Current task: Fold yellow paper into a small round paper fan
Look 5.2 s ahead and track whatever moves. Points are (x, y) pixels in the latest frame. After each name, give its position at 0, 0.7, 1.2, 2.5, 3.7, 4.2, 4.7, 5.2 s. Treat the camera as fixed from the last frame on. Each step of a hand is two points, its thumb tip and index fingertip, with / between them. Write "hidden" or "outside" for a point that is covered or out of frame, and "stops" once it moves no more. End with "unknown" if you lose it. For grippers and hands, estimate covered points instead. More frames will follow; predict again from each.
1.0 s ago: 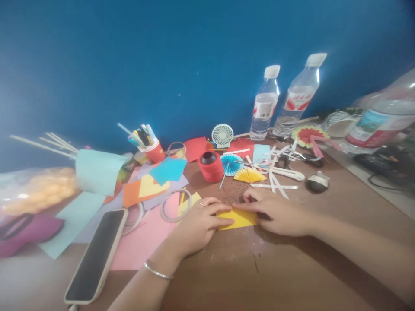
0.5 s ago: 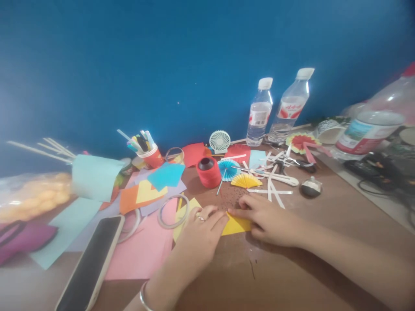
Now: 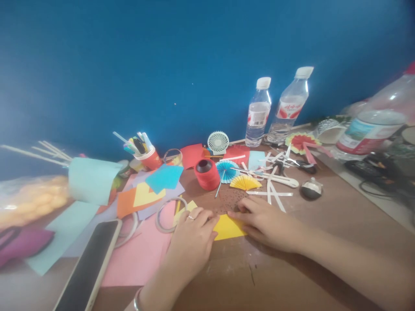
yellow paper sheet: (228, 227) (231, 228) (232, 215) (233, 204) (233, 197) (230, 194) (247, 240) (241, 243)
left hand: (214, 231)/(222, 221) (215, 234)/(217, 223) (226, 212)/(227, 210) (224, 201)/(225, 194) (213, 194)/(208, 190) (212, 195)/(210, 193) (240, 270)/(249, 254) (255, 307)/(247, 251)
right hand: (244, 226)/(230, 218) (244, 221)/(240, 210) (246, 206)/(238, 193) (243, 192)/(241, 193) (249, 186)/(248, 187) (250, 191)/(250, 193) (269, 252)/(270, 254) (255, 250)/(246, 233)

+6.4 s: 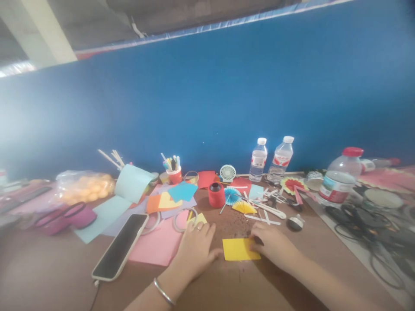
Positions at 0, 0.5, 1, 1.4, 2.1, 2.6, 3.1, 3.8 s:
yellow paper sheet: (241, 250) (241, 247) (237, 236) (237, 236) (239, 235) (239, 235) (242, 235) (243, 236)
left hand: (222, 249)/(218, 227) (231, 243)/(232, 237) (224, 230)/(225, 236) (229, 234)/(231, 233) (225, 233)/(231, 235) (229, 241)/(237, 238) stops
right hand: (253, 244)/(254, 244) (253, 248)/(247, 237) (248, 231)/(246, 234) (252, 233)/(249, 239) (254, 230)/(250, 235) (254, 232)/(250, 240) stops

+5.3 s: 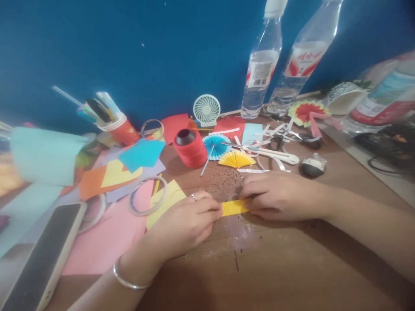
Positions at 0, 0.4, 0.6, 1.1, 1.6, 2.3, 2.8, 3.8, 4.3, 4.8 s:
yellow paper sheet: (233, 207) (234, 208) (234, 207) (234, 208) (226, 211) (222, 211) (223, 213) (232, 210) (230, 190) (227, 188)
left hand: (213, 221)/(226, 216) (214, 221)/(225, 216) (214, 221)/(225, 215) (213, 223)/(226, 217) (205, 214)/(226, 216) (201, 219)/(216, 214) (211, 242)/(222, 211) (219, 214)/(214, 216) (222, 190)/(222, 181) (219, 189)/(218, 184)
right hand: (254, 210)/(251, 213) (251, 206)/(246, 211) (251, 206)/(246, 212) (252, 205)/(250, 215) (248, 214)/(229, 214) (249, 212)/(230, 213) (249, 210)/(232, 213) (249, 219)/(243, 207) (244, 190)/(240, 179) (242, 190)/(238, 180)

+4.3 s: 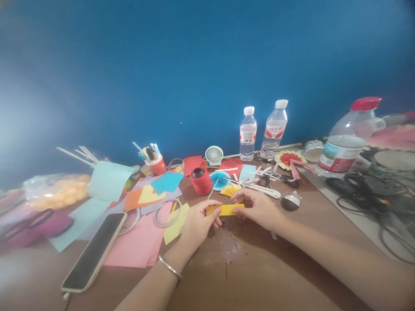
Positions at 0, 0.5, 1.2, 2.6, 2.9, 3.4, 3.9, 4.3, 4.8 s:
yellow paper sheet: (226, 210) (224, 209) (229, 217) (227, 215) (226, 222) (228, 227) (232, 214) (228, 207) (223, 205)
left hand: (220, 208)/(222, 204) (218, 208)/(219, 206) (226, 217)/(229, 213) (223, 211)/(225, 206) (225, 212)/(226, 206) (227, 214)/(227, 212) (226, 219)/(221, 208) (208, 204)/(204, 200) (210, 203)/(209, 198)
right hand: (235, 210)/(233, 203) (234, 210)/(233, 204) (233, 210)/(234, 211) (232, 208)/(232, 197) (231, 212)/(232, 207) (234, 210)/(239, 216) (239, 202)/(244, 205) (241, 201)/(244, 201) (238, 210)/(235, 211)

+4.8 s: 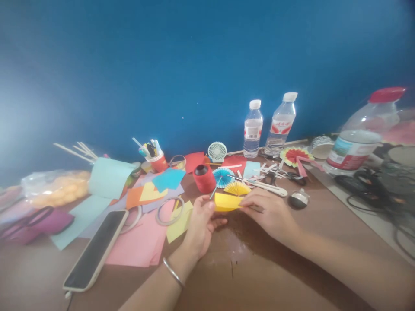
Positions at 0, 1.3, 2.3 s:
yellow paper sheet: (228, 203) (242, 222) (230, 224)
left hand: (214, 201)/(213, 196) (232, 236)/(243, 231) (222, 269)/(227, 240)
right hand: (244, 208)/(240, 210) (243, 205)/(237, 199) (239, 233)/(246, 240)

